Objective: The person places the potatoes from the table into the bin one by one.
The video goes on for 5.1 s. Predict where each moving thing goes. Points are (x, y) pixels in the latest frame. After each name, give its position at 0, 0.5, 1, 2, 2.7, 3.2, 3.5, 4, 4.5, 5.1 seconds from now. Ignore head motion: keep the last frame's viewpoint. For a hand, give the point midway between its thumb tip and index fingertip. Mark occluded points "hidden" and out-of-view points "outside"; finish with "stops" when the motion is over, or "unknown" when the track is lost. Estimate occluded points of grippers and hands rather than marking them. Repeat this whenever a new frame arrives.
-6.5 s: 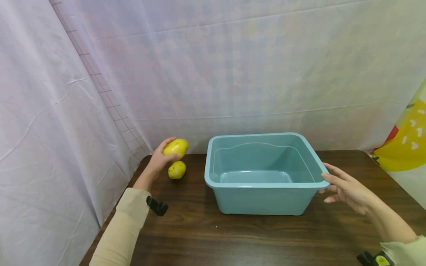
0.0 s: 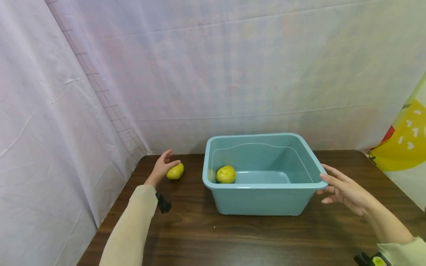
yellow potato: (175, 171) (176, 169) (176, 169) (177, 173) (179, 175) (179, 175) (178, 175) (179, 172) (182, 163) (182, 156)
left hand: (183, 154) (186, 164) (186, 168) (187, 171) (188, 173) (188, 173) (187, 173) (188, 169) (190, 161) (190, 153)

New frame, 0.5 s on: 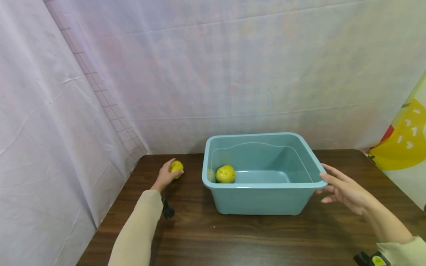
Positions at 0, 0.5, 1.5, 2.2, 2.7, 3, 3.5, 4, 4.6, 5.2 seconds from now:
yellow potato: (176, 169) (176, 169) (177, 173) (178, 175) (179, 175) (178, 175) (179, 172) (181, 163) (181, 156) (181, 148)
left hand: (186, 163) (186, 168) (187, 171) (188, 173) (188, 173) (187, 173) (187, 169) (190, 161) (189, 153) (189, 146)

